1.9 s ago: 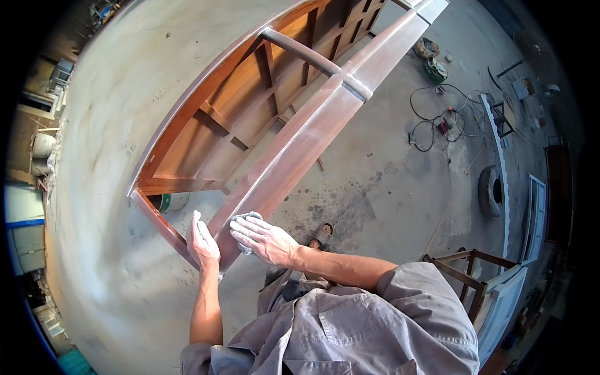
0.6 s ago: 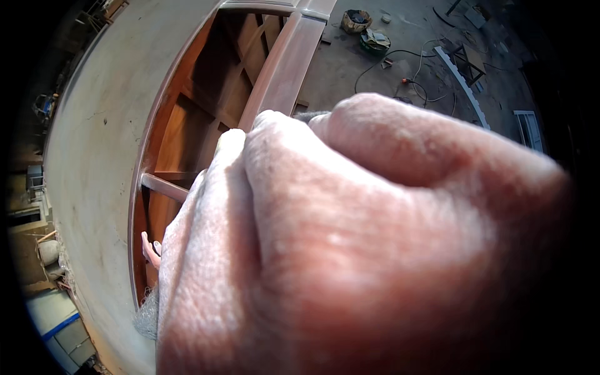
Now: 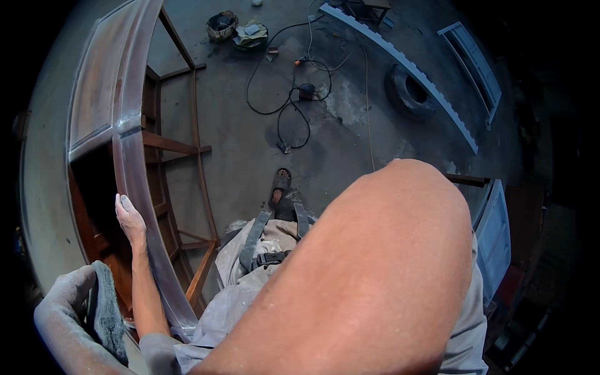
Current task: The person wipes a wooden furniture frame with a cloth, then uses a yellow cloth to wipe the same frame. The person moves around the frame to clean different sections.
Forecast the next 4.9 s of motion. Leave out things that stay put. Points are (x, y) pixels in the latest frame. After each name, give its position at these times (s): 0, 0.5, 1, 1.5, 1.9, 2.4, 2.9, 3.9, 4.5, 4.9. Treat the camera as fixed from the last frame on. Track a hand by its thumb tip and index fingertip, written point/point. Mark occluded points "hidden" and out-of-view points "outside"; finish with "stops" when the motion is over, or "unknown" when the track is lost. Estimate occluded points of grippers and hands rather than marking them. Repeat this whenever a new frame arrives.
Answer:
gray sanding cloth: (106, 314) (266, 81) (313, 49) (249, 10) (254, 26) stops
small tub of white powder: (257, 3) (257, 3) (257, 3) (257, 3) (257, 3) (257, 3) outside (267, 7) stops
left hand: (126, 193)/(120, 189) (108, 86)/(98, 90) outside outside outside outside outside outside outside outside
right hand: (187, 322)/(153, 300) (239, 20)/(241, 20) outside outside outside outside outside outside outside outside

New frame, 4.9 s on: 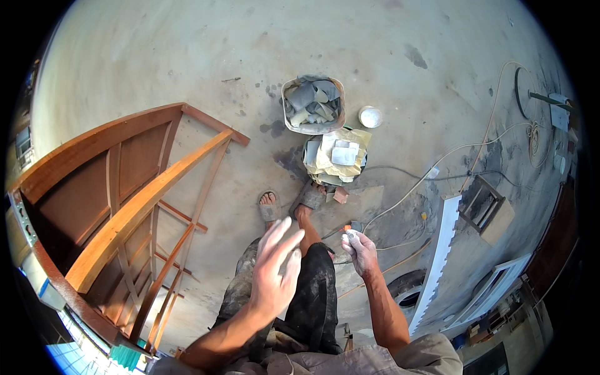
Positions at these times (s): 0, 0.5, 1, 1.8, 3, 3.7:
yellow cloth-like sheet: (341, 155) (342, 151) (311, 274) (220, 331) (260, 334) (253, 346)
left hand: (297, 254)/(299, 235) (329, 174)/(324, 166) (238, 326)/(237, 319) outside outside outside
right hand: (353, 235)/(347, 231) (358, 269)/(356, 266) outside unknown

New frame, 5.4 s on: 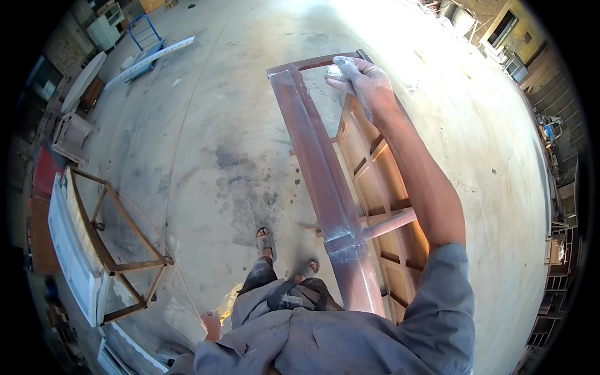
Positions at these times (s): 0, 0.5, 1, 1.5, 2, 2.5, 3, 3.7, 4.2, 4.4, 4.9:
yellow cloth-like sheet: (229, 303) (198, 213) (206, 168) (208, 151) (217, 72) (249, 32) (278, 25) (303, 38) (304, 39) (305, 39) (316, 32)
left hand: (214, 313)/(211, 316) (181, 205)/(179, 207) (187, 172)/(185, 174) (190, 153)/(187, 157) (197, 77)/(197, 80) (219, 46)/(221, 48) (256, 38)/(257, 42) (238, 45)/(239, 48) (245, 46)/(246, 45) (248, 48)/(249, 45) (250, 49)/(250, 49)
right hand: (340, 62)/(334, 66) (352, 28)/(351, 29) (359, 16)/(360, 19) (297, 28)/(295, 31) (268, 53)/(268, 51) (261, 46)/(272, 42) (295, 16)/(307, 11) (297, 30)/(301, 30) (299, 32)/(301, 32) (300, 34)/(301, 31) (308, 28)/(315, 23)

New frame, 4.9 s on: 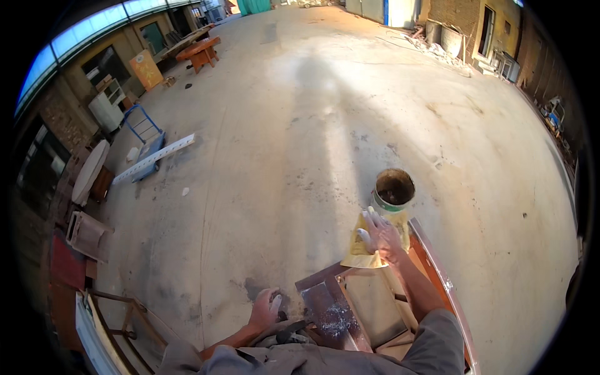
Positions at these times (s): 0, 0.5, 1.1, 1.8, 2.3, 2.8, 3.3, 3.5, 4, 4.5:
yellow cloth-like sheet: (373, 241) (370, 231) (378, 227) (346, 252) (413, 205) (337, 259) (366, 244) (330, 259) (408, 220) (369, 236)
left hand: (279, 299)/(277, 291) (321, 258)/(338, 244) (346, 232)/(365, 228) (325, 244)/(334, 253) (380, 216)/(391, 219) (312, 240)/(320, 250) (333, 232)/(343, 245) (321, 236)/(322, 248) (370, 219)/(382, 225) (347, 224)/(363, 228)
right hand: (358, 232)/(366, 211) (366, 212)/(374, 193) (382, 314)/(393, 304) (262, 297)/(278, 303) (259, 254)/(274, 266) (269, 249)/(280, 262) (272, 254)/(281, 271) (278, 253)/(286, 268) (284, 252)/(293, 265) (285, 254)/(294, 268)

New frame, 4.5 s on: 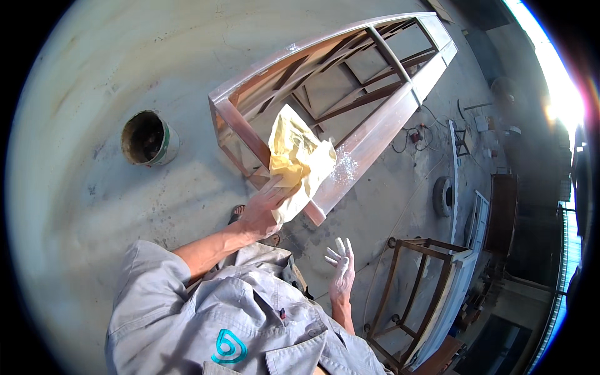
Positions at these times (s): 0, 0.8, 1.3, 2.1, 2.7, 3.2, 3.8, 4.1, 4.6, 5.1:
yellow cloth-like sheet: (299, 161) (363, 208) (361, 165) (347, 176) (398, 140) (346, 191) (426, 128) (429, 112) (432, 107) (424, 100)
left hand: (281, 194)/(290, 172) (346, 211)/(349, 211) (288, 106)/(283, 89) (289, 108)/(288, 97) (288, 107)/(287, 98) (284, 105)/(282, 96) (312, 97)/(311, 91) (317, 93)/(317, 88) (326, 88)/(325, 86) (324, 92)/(326, 89)
right hand: (346, 257)/(348, 239) (383, 224)/(360, 204) (350, 190)/(347, 170) (345, 205)/(336, 185) (380, 167)/(378, 156) (353, 204)/(350, 189) (406, 137)/(410, 126) (414, 121)/(422, 111) (420, 113)/(420, 102) (423, 113)/(423, 98)

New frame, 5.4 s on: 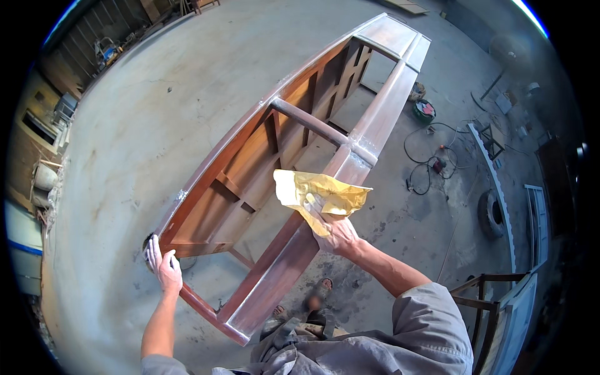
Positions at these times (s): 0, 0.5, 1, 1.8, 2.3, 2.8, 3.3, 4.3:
yellow cloth-like sheet: (319, 197) (371, 159) (336, 203) (278, 284) (256, 281) (302, 183) (235, 109) (243, 92)
left hand: (173, 257)/(173, 253) (176, 255)/(176, 252) (174, 259)/(175, 256) (175, 259)/(176, 255) (163, 268)/(152, 253) (152, 274)/(128, 271) (158, 259)/(139, 258) (154, 254)/(150, 257)
right hand: (326, 215)/(320, 193) (369, 185)/(363, 168) (334, 229)/(324, 209) (278, 305)/(263, 292) (263, 299)/(247, 284) (304, 191)/(297, 183) (233, 130)/(222, 115) (242, 115)/(238, 111)

